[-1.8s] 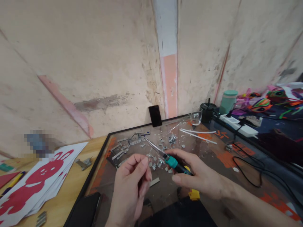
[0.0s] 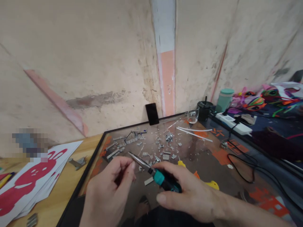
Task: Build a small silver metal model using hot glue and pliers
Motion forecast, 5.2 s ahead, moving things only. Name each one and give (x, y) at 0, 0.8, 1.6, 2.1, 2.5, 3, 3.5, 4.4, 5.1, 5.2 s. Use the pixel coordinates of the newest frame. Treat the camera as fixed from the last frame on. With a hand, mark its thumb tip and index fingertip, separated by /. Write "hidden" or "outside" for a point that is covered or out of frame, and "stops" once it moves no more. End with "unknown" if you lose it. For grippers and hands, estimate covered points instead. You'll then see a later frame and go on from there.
needle-nose pliers with teal and black handles: (159, 178) (164, 171) (167, 166) (171, 168) (170, 165) (170, 166) (168, 167) (171, 164) (174, 164) (174, 159)
left hand: (136, 165)/(135, 166) (140, 157)/(139, 164) (143, 157)/(138, 166) (142, 157)/(142, 163) (143, 157)/(143, 157) (143, 155)/(141, 165) (142, 155)/(142, 163) (145, 154)/(144, 157) (147, 161)/(149, 166) (148, 160)/(148, 164)
right hand: (158, 199)/(150, 173) (164, 188)/(155, 167) (167, 185)/(159, 160) (172, 183)/(161, 167) (170, 179)/(161, 160) (172, 179)/(162, 159) (168, 184)/(160, 164) (170, 181)/(160, 161) (176, 180)/(165, 157) (174, 177)/(163, 154)

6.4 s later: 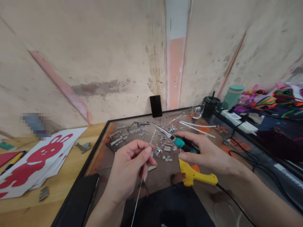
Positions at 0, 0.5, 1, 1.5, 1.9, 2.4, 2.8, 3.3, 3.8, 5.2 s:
needle-nose pliers with teal and black handles: (179, 143) (180, 146) (178, 150) (174, 155) (174, 155) (172, 156) (172, 153) (176, 151) (175, 151) (171, 151)
thin silver metal wire: (143, 177) (154, 187) (167, 148) (165, 173) (165, 176) (175, 165) (166, 120) (147, 131) (147, 124) (155, 121)
left hand: (153, 148)/(153, 151) (155, 149)/(153, 153) (134, 138)/(132, 140) (136, 140)/(135, 139) (135, 139)/(133, 139) (138, 140)/(134, 142) (142, 141)/(139, 143) (142, 142)/(142, 141) (141, 142)/(144, 139) (145, 142)/(146, 142)
right hand: (179, 157)/(170, 138) (179, 161)/(171, 140) (178, 165)/(168, 142) (173, 171)/(165, 148) (174, 169)/(165, 146) (172, 169)/(164, 146) (171, 166)/(164, 144) (176, 166)/(165, 144) (175, 166)/(166, 144) (174, 157)/(166, 141)

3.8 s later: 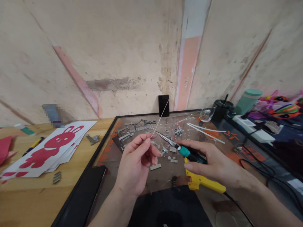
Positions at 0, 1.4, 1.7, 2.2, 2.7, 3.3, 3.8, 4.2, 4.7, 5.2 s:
needle-nose pliers with teal and black handles: (184, 151) (179, 151) (180, 151) (180, 153) (179, 155) stops
thin silver metal wire: (159, 122) (165, 119) (144, 112) (144, 116) (158, 172) (144, 167) (153, 143) (154, 142) (155, 142) hidden
left hand: (152, 138)/(154, 136) (154, 139)/(155, 140) (152, 137)/(154, 138) (151, 136)/(149, 136) (153, 137)/(150, 138) (153, 139)/(150, 144) (155, 138)/(152, 144) (158, 140)/(153, 146) (158, 139)/(153, 146) (158, 141)/(151, 149)
right hand: (183, 167)/(174, 144) (182, 158)/(175, 141) (179, 163)/(172, 142) (181, 161)/(172, 152) (181, 164)/(170, 154) (179, 172)/(166, 155) (177, 170)/(169, 150) (178, 170)/(169, 152) (178, 168)/(170, 151) (177, 169)/(170, 147)

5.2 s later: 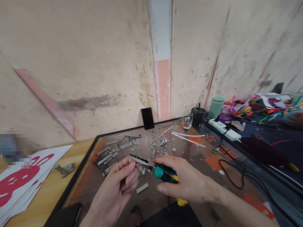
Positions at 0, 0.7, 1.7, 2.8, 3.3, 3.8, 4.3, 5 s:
thin silver metal wire: hidden hidden hidden hidden hidden (137, 164) (133, 177) (125, 202)
left hand: (137, 161)/(130, 172) (140, 164)/(134, 172) (136, 161)/(131, 172) (140, 164)/(141, 172) (138, 164)/(143, 175) (139, 164)/(142, 169) (138, 161)/(143, 167) (141, 161)/(145, 170)
right hand: (159, 189)/(151, 164) (160, 190)/(151, 167) (159, 191)/(151, 167) (161, 191)/(151, 170) (161, 190)/(152, 168) (162, 186)/(152, 168) (161, 187)/(151, 166) (165, 186)/(156, 170)

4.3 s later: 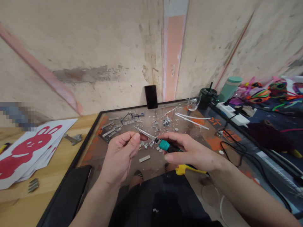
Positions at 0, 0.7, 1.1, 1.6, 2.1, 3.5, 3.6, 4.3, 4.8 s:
thin silver metal wire: (135, 148) (128, 169) (139, 141) (129, 166) (124, 168) (137, 140) (139, 139) stops
left hand: (141, 134)/(145, 141) (144, 135)/(148, 143) (146, 138)/(148, 148) (143, 135)/(147, 144) (142, 137)/(148, 143) (142, 136)/(147, 141) (142, 137)/(147, 141) (142, 135)/(145, 146) (143, 136)/(147, 144)
right hand: (164, 159)/(154, 141) (168, 159)/(159, 145) (169, 156)/(159, 145) (168, 154)/(157, 138) (167, 158)/(159, 139) (168, 159)/(159, 146) (169, 159)/(161, 150) (165, 162)/(156, 144) (166, 157)/(157, 142)

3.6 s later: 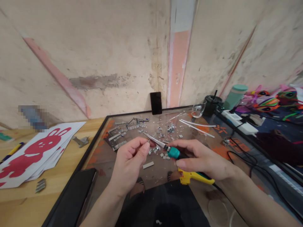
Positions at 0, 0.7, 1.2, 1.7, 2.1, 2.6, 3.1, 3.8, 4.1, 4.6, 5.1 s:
needle-nose pliers with teal and black handles: (174, 153) (171, 153) (172, 149) (173, 151) (173, 148) (171, 149) (171, 149) (169, 150) (173, 146) (173, 147) (169, 146)
thin silver metal wire: (145, 144) (146, 144) (147, 143) (149, 143) (149, 143) (146, 142) (149, 141) (146, 141) (150, 142) (139, 171) (142, 172)
right hand: (175, 165)/(167, 156) (171, 168)/(162, 150) (172, 163)/(163, 148) (171, 159)/(166, 155) (172, 158)/(166, 150) (170, 160)/(162, 146) (169, 157)/(165, 152) (168, 161)/(163, 151) (172, 156)/(164, 144) (172, 159)/(163, 143) (169, 152)/(162, 140)

